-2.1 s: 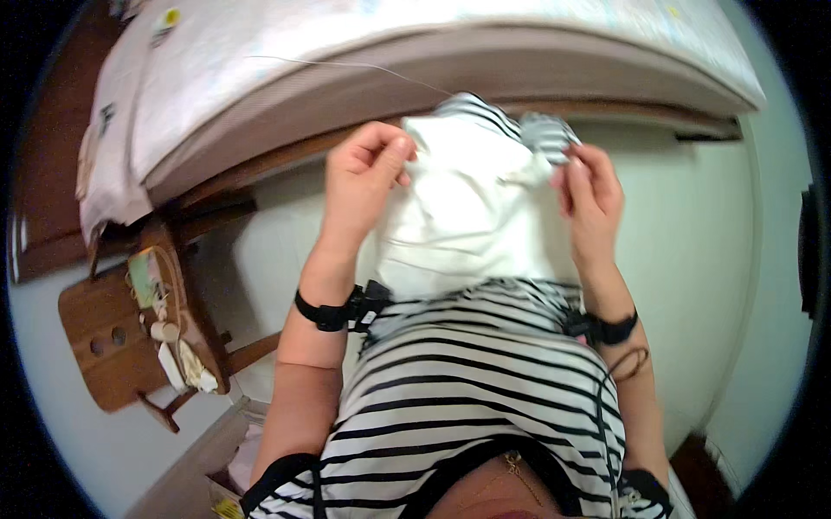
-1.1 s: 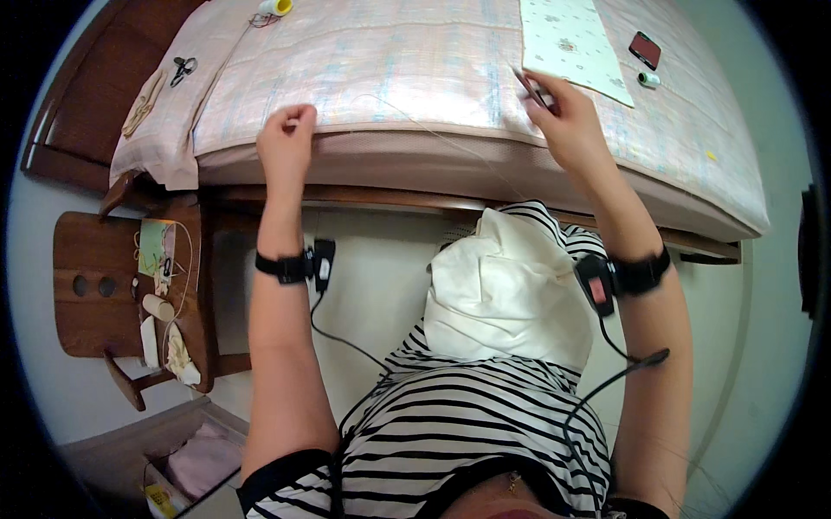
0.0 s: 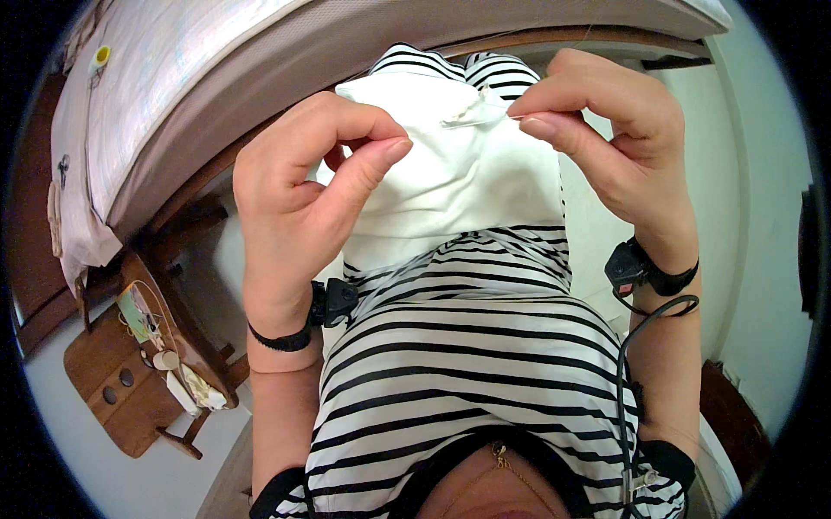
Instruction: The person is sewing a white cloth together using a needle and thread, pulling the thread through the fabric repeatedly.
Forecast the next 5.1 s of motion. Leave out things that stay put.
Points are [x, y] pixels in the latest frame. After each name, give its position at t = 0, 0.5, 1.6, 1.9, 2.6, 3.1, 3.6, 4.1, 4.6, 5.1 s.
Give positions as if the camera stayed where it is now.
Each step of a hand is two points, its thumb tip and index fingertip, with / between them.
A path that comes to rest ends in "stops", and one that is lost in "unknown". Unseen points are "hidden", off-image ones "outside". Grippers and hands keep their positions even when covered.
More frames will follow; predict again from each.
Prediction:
white cloth: [448, 175] [448, 175] [441, 171] [437, 172] [435, 177] [435, 181] [432, 182] [434, 183] [440, 176] [447, 175]
needle with white thread: [422, 136] [450, 150] [426, 122] [432, 130] [468, 125] [465, 124] [463, 125] [461, 126] [471, 135] [444, 124]
left hand: [398, 141]/[386, 138] [426, 153]/[420, 152] [423, 135]/[408, 118] [427, 143]/[413, 134] [459, 135]/[456, 123] [452, 134]/[453, 119] [448, 132]/[452, 123] [448, 128]/[452, 121] [444, 124]/[447, 120] [450, 128]/[450, 124]
right hand: [531, 121]/[527, 113] [602, 127]/[602, 104] [487, 125]/[482, 133] [472, 123]/[464, 126] [489, 117]/[478, 119] [474, 127]/[469, 130] [466, 132]/[464, 138] [464, 136]/[461, 140] [484, 150]/[481, 140] [461, 127]/[462, 122]

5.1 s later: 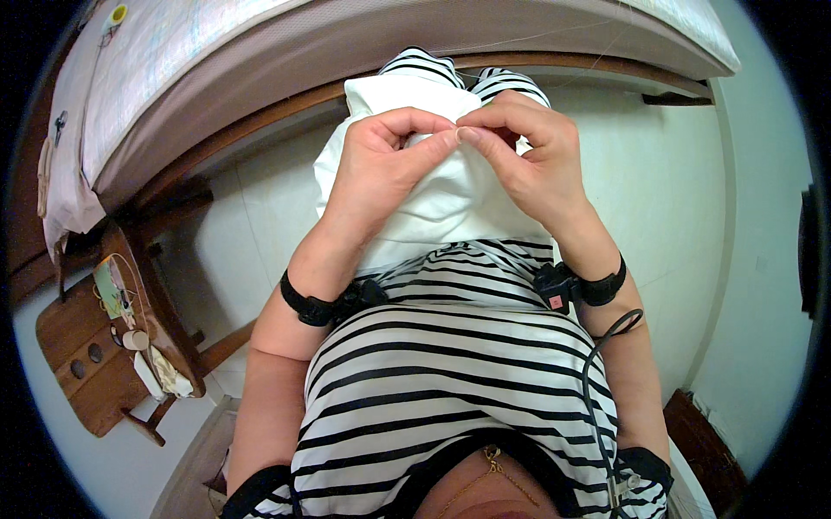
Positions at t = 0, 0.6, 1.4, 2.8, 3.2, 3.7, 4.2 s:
right hand: [468, 134]/[470, 129] [465, 126]/[468, 125] [465, 122]/[467, 124] [464, 129]/[464, 138] [456, 119]/[458, 137] [450, 123]/[457, 136] [449, 122]/[458, 135]

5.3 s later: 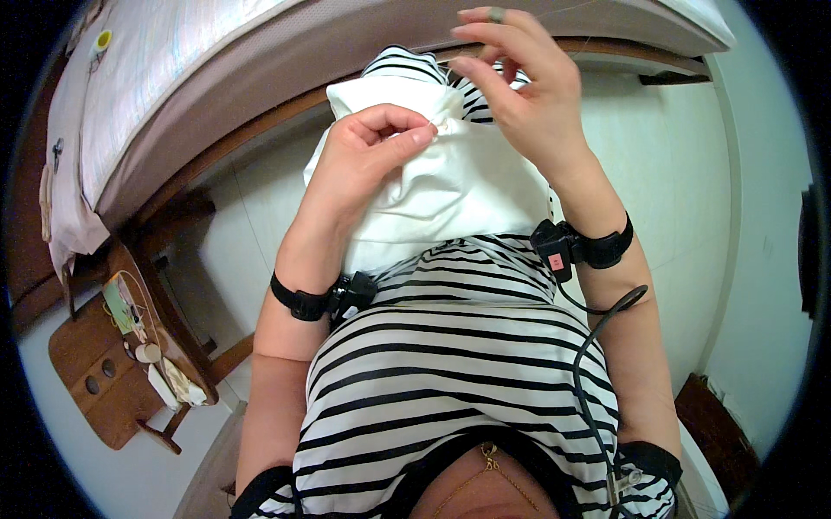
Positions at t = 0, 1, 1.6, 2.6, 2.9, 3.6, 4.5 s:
white cloth: [439, 179] [442, 183] [467, 189] [473, 175] [475, 172] [470, 177] [458, 184]
left hand: [424, 134]/[427, 130] [407, 131]/[407, 80] [428, 132]/[423, 90] [439, 112]/[430, 80] [439, 119]/[433, 88] [441, 118]/[439, 94] [349, 145]/[339, 129]
right hand: [462, 65]/[465, 59] [464, 140]/[470, 123] [501, 148]/[501, 143] [529, 129]/[529, 125] [544, 112]/[543, 112] [522, 115]/[503, 118] [635, 161]/[633, 154]

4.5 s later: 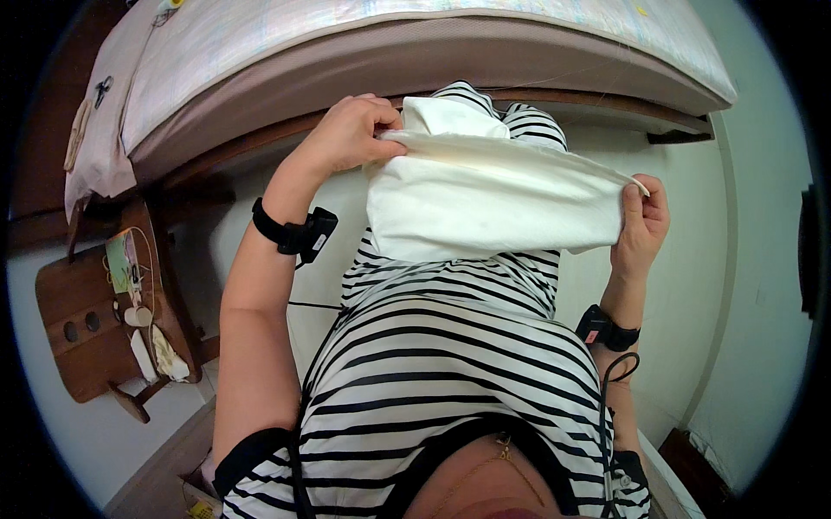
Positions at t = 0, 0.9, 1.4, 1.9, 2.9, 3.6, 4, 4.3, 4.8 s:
white cloth: [487, 192] [481, 189] [481, 170] [466, 173] [461, 187] [466, 183] [468, 174] [469, 170] [475, 175]
left hand: [399, 148]/[393, 133] [394, 152]/[394, 128] [415, 147]/[424, 127] [412, 143]/[427, 132] [442, 128]/[434, 126] [452, 133]/[445, 117] [454, 131]/[460, 102] [452, 119]/[458, 99] [449, 119]/[451, 100]
right hand: [629, 187]/[628, 182] [597, 181]/[597, 180] [519, 153]/[515, 123] [491, 152]/[494, 145] [471, 141]/[479, 136] [479, 114]/[480, 113] [482, 114]/[479, 112] [483, 125]/[477, 113] [490, 129]/[483, 109]

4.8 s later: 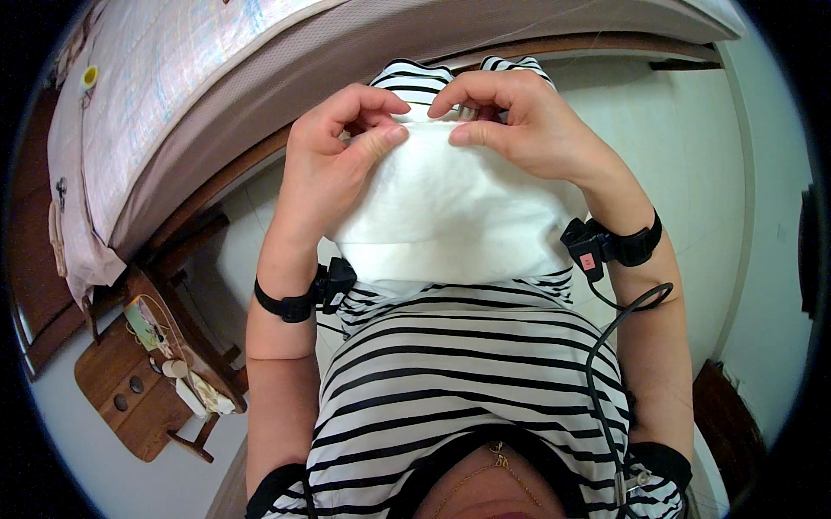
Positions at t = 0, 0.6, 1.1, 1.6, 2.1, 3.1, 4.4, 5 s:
white cloth: [449, 205] [459, 204] [480, 208] [489, 210] [490, 213] [485, 209] [492, 205] [477, 212]
left hand: [403, 136]/[399, 109] [398, 136]/[397, 108] [398, 148]/[388, 145] [439, 153]/[435, 137] [449, 156]/[450, 141] [462, 153]/[460, 138] [462, 169]/[456, 159] [458, 176]/[453, 164]
right hand: [458, 140]/[444, 113] [480, 145]/[466, 104] [522, 151]/[514, 127] [524, 152]/[537, 144] [515, 156]/[528, 149] [501, 156]/[509, 146] [627, 98]/[638, 83] [501, 155]/[502, 146]

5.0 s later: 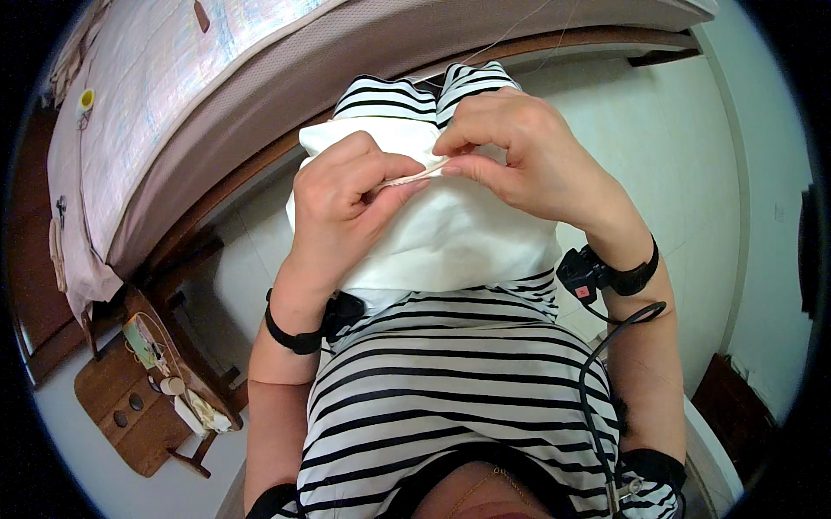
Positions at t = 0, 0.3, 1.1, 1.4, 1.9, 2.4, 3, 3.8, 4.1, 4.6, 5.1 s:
white cloth: [439, 218] [430, 221] [428, 221] [432, 221] [445, 219] [456, 217] [459, 218] [457, 220] [449, 221] [449, 217] [457, 222]
left hand: [417, 184]/[411, 172] [421, 186]/[412, 171] [422, 174]/[411, 170] [420, 172]/[417, 159] [415, 172]/[409, 164] [409, 174]/[406, 162] [405, 173]/[396, 161] [396, 175]/[391, 163] [394, 173]/[376, 165] [396, 155]/[380, 147] [467, 179]/[458, 167]
right hand: [461, 159]/[460, 149] [453, 166]/[458, 159] [444, 169]/[459, 157] [448, 163]/[467, 153] [468, 166]/[478, 154] [487, 160]/[497, 149] [490, 161]/[497, 146] [504, 162]/[516, 154] [504, 168]/[514, 159] [500, 170]/[512, 162] [484, 173]/[482, 150]

